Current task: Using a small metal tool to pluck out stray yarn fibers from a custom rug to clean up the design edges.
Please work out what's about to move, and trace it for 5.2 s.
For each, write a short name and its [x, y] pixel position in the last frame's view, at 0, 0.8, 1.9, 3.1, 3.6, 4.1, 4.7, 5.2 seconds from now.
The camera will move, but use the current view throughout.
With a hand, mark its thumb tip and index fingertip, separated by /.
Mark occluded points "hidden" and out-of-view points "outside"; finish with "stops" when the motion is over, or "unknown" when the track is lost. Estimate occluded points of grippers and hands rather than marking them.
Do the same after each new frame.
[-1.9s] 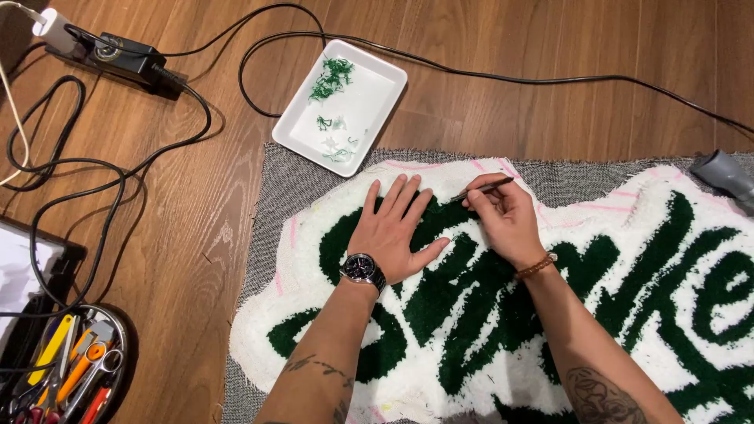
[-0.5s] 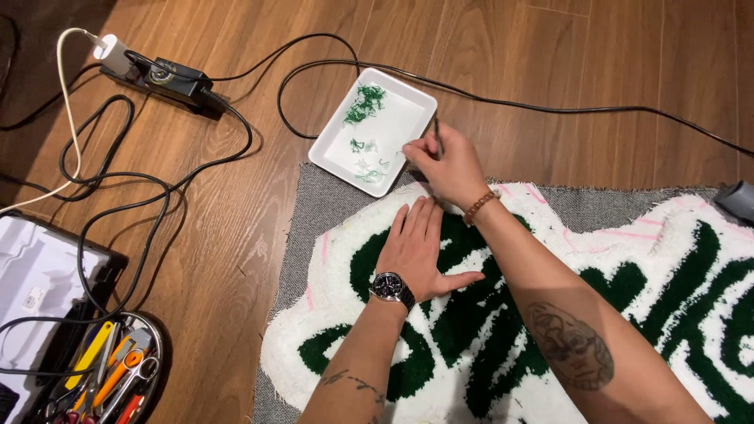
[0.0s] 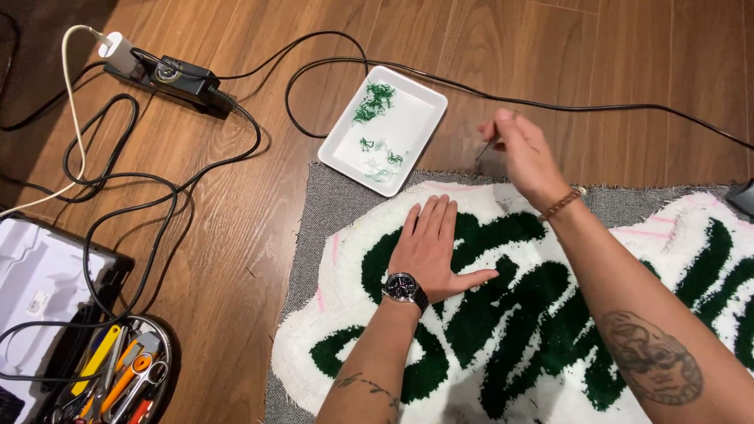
metal tweezers: [487, 147] [539, 205] [516, 214] [516, 218] [520, 216] [516, 220] [517, 221] [523, 219]
left hand: [495, 274]/[454, 203] [506, 265]/[486, 215] [510, 272]/[485, 221] stops
right hand: [503, 111]/[485, 138] [529, 207]/[526, 199] [507, 218]/[501, 214] [508, 222]/[501, 220] [511, 220]/[505, 215] [508, 223]/[501, 220] stops

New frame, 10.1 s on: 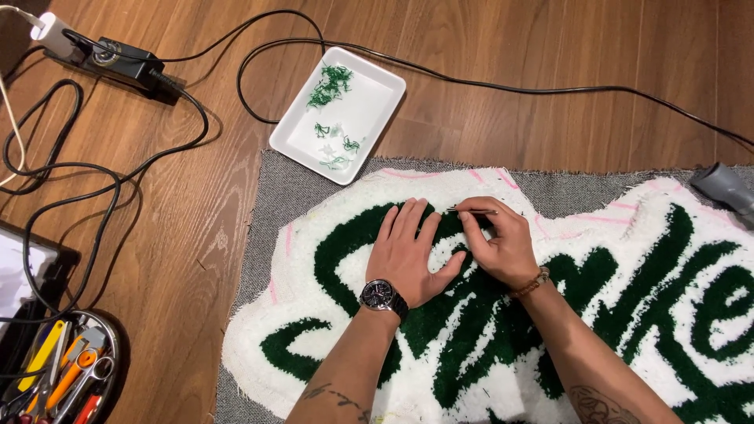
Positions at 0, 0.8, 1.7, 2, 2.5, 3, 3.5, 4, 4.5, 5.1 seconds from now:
metal tweezers: [474, 211] [472, 211] [476, 212] [476, 211] [482, 208] [477, 208] [510, 188] stops
left hand: [461, 254]/[438, 215] [461, 253]/[438, 214] [461, 253]/[438, 214] [461, 254]/[438, 215] [461, 253]/[438, 213] [461, 253]/[435, 208] [470, 260]/[438, 199] [475, 270]/[462, 218] [472, 260]/[446, 201] [484, 254]/[447, 189]
right hand: [466, 212]/[458, 209] [464, 212]/[456, 209] [466, 215]/[458, 213] [466, 215]/[460, 210] [474, 212]/[466, 207] [467, 212]/[462, 208] [503, 187]/[499, 183] stops

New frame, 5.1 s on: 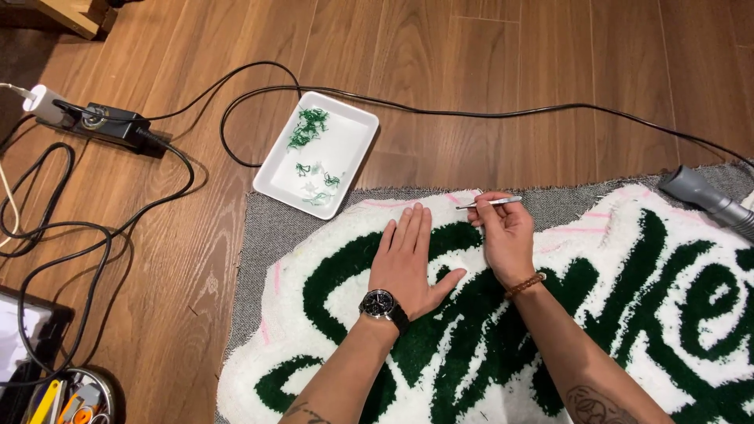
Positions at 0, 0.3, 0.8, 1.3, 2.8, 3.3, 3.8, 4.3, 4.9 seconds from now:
metal tweezers: [489, 203] [487, 202] [461, 221] [460, 222] [458, 221] [460, 223] stops
left hand: [467, 271]/[428, 212] [470, 297]/[444, 232] [463, 289]/[441, 234] [462, 288]/[443, 236] [458, 284]/[443, 235] stops
right hand: [482, 204]/[478, 199] [480, 204]/[477, 199] [451, 226]/[448, 218] stops

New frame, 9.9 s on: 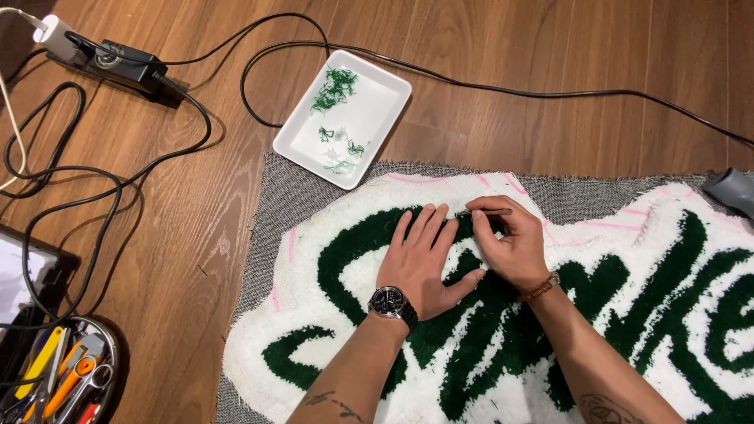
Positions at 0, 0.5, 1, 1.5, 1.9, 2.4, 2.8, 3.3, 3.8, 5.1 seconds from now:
metal tweezers: [488, 212] [490, 212] [494, 210] [500, 207] [499, 206] [500, 200] [499, 200] [488, 214] [497, 208] [495, 205]
right hand: [477, 213]/[467, 207] [479, 214]/[471, 208] [481, 211]/[474, 206] [487, 206]/[482, 197] [488, 207]/[483, 199] [490, 200]/[487, 189] [490, 201]/[486, 193] [479, 218]/[476, 211] [485, 210]/[480, 205] [487, 206]/[481, 200]

